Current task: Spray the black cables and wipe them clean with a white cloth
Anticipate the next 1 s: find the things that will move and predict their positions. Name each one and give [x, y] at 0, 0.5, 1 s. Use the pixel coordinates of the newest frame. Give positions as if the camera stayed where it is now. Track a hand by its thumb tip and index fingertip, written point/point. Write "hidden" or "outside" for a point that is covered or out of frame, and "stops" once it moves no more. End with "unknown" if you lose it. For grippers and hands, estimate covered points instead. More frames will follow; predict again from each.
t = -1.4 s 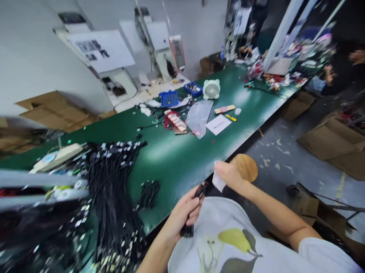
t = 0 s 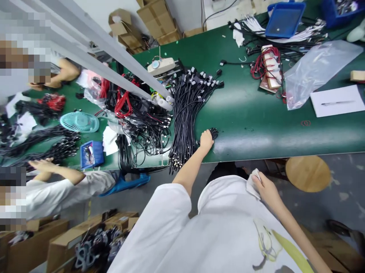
white cloth: [253, 184] [241, 184] [176, 200]
bundle of short black cables: [208, 137] [210, 194] [153, 234]
small bunch of black cables: [210, 135] [212, 190] [161, 226]
left hand: [213, 141]/[209, 131] [210, 189]/[211, 183] [153, 236]/[156, 220]
right hand: [253, 178]/[255, 181] [242, 184]/[240, 176] [173, 200]/[177, 192]

